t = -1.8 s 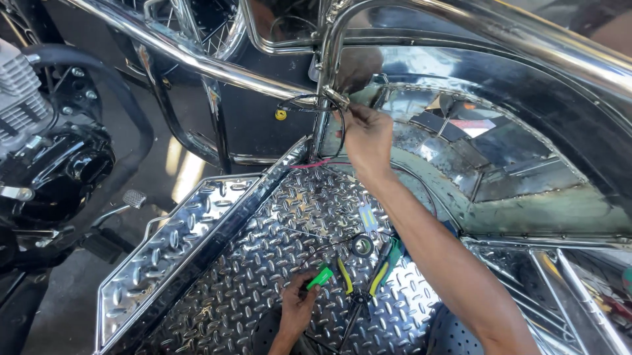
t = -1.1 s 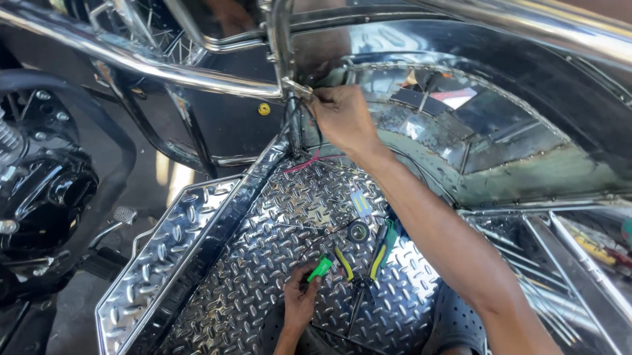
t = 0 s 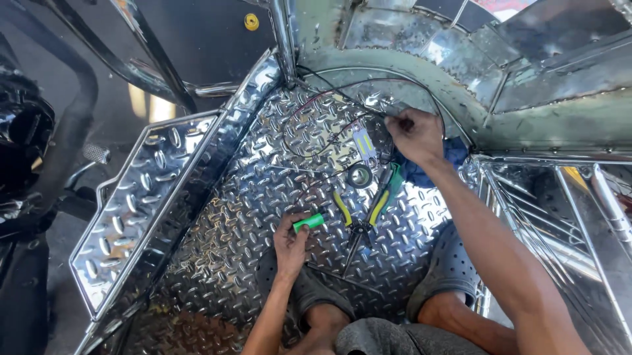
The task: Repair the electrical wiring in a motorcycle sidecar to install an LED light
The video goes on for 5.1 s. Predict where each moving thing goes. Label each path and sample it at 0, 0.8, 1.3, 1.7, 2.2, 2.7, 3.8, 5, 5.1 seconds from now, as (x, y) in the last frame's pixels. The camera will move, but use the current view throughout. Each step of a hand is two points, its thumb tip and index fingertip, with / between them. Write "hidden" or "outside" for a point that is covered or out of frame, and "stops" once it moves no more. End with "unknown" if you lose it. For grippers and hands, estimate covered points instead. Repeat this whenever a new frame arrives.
green lighter: (309, 223) (311, 222) (312, 222) (310, 222) (250, 232) (243, 233) (139, 297) hidden hidden
black cable: (351, 99) (354, 99) (349, 95) (342, 88) stops
thin red and black LED lead wire: (321, 180) (321, 180) (321, 180) (321, 180) (273, 197) (267, 208) hidden hidden hidden
left hand: (304, 224)/(304, 216) (306, 225)/(304, 221) (309, 225)/(307, 220) (304, 221)/(301, 220) (271, 212)/(267, 207) (264, 211)/(264, 206) (96, 270)/(121, 273) unknown
right hand: (386, 120)/(390, 122) (339, 151)/(338, 146) (322, 143)/(321, 139) (309, 128)/(306, 122) (289, 192)/(283, 184) (282, 208)/(278, 200) (315, 162)/(308, 159) unknown

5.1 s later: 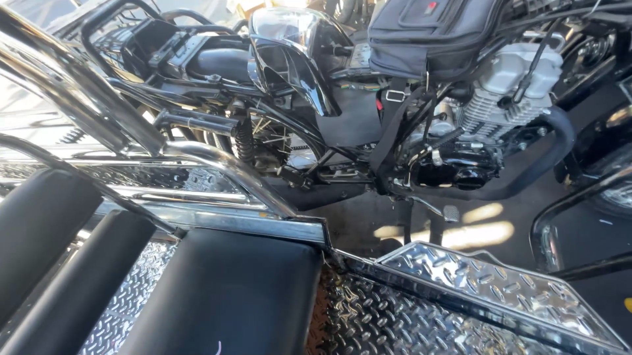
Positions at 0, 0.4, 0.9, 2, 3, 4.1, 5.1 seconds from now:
green lighter: hidden (457, 342) outside outside outside outside outside
left hand: (530, 328)/(531, 317) outside outside outside outside outside outside
right hand: (493, 341)/(482, 334) outside outside outside outside outside outside

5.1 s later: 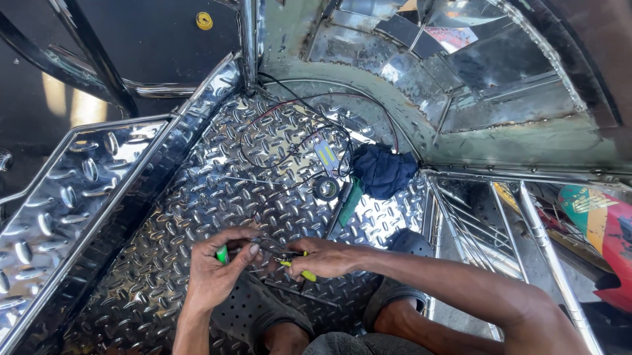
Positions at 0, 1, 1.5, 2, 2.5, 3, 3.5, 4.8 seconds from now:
green lighter: (223, 254) (222, 256) (242, 253) (276, 257) (261, 256) (229, 256) (284, 229) (318, 169)
yellow-handled pliers: (289, 258) (290, 257) (290, 245) (292, 214) (276, 222) (201, 224) (243, 216) (250, 228)
thin red and black LED lead wire: (276, 195) (263, 204) (284, 194) (297, 181) (294, 185) (282, 193) (282, 193) (293, 152)
left hand: (256, 247)/(258, 235) (254, 246)/(258, 237) (269, 252)/(270, 221) (319, 266)/(278, 212) (292, 264)/(277, 239) (260, 244)/(237, 219) (271, 250)/(233, 209) (236, 287)/(246, 227)
right hand: (290, 271)/(288, 275) (293, 270)/(285, 272) (279, 260)/(287, 268) (276, 219)/(283, 225) (255, 235)/(260, 206) (247, 283)/(241, 273) (290, 250)/(281, 212) (306, 174)/(290, 162)

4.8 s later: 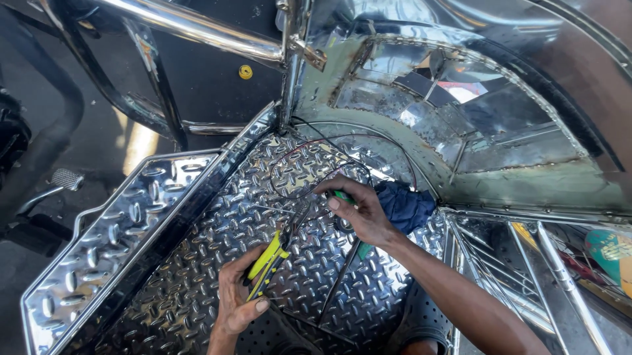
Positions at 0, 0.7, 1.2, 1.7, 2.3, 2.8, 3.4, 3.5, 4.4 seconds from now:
right hand: (331, 201)/(317, 190) (333, 206)/(341, 193) stops

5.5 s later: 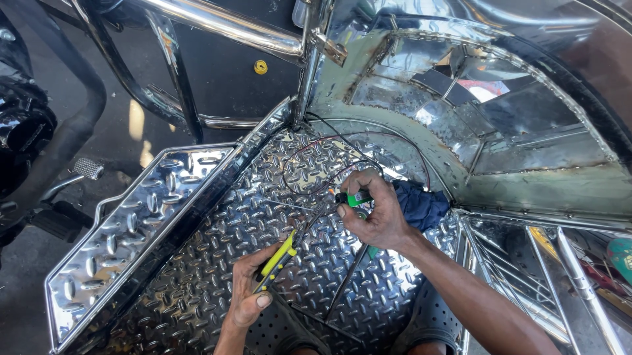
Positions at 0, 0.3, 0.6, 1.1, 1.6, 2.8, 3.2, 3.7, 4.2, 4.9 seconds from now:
green lighter: (354, 199) (354, 199) (353, 200) (353, 201) (354, 201) (357, 143) (333, 212) (274, 176) (353, 148) (351, 102)
yellow-handled pliers: (286, 248) (286, 248) (286, 249) (286, 249) (287, 249) (344, 138) (320, 215) (295, 232) stops
black cable: (343, 138) (343, 138) (343, 138) (343, 138) (343, 138) (343, 138) (343, 138) (343, 138) (324, 127) (316, 112)
thin red and black LED lead wire: (333, 177) (333, 177) (333, 178) (333, 178) (333, 178) (324, 215) (286, 232) (285, 233) (281, 222) (297, 206)
left hand: (266, 294)/(284, 244) (267, 295)/(283, 245) (265, 295)/(283, 246) (265, 296)/(283, 246) (266, 294)/(284, 247) (321, 276)/(317, 233) (270, 240)/(268, 235) (279, 242)/(276, 240) (278, 242)/(274, 239) (284, 244)/(280, 239)
right hand: (342, 206)/(352, 193) (342, 205)/(352, 193) (341, 206)/(352, 193) (342, 206)/(353, 194) (341, 207)/(353, 195) (335, 151)/(340, 117) (324, 236)/(319, 201) (275, 184)/(267, 173) (321, 153)/(321, 138) (316, 90)/(322, 85)

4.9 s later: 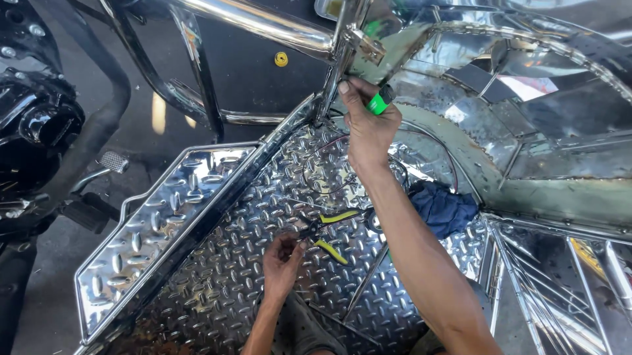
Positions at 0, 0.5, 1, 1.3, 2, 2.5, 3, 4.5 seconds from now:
green lighter: (380, 101) (384, 94) (367, 97) (316, 220) (392, 136) (361, 118) (359, 118) (362, 111)
black cable: (344, 110) (341, 110) (354, 83) (366, 135) (353, 112) (383, 104) (377, 89) (387, 86)
left hand: (304, 243)/(300, 237) (304, 245)/(299, 237) (304, 245)/(299, 238) (279, 237)/(289, 224) (305, 250)/(301, 237) (304, 249)/(299, 236) (305, 250)/(300, 235) (308, 248)/(309, 239)
right hand: (343, 87)/(350, 82) (339, 84)/(350, 79) (335, 87)/(342, 86) (298, 224)/(296, 219) (366, 120)/(362, 113) (342, 97)/(347, 88) (343, 100)/(342, 88) (348, 100)/(342, 83)

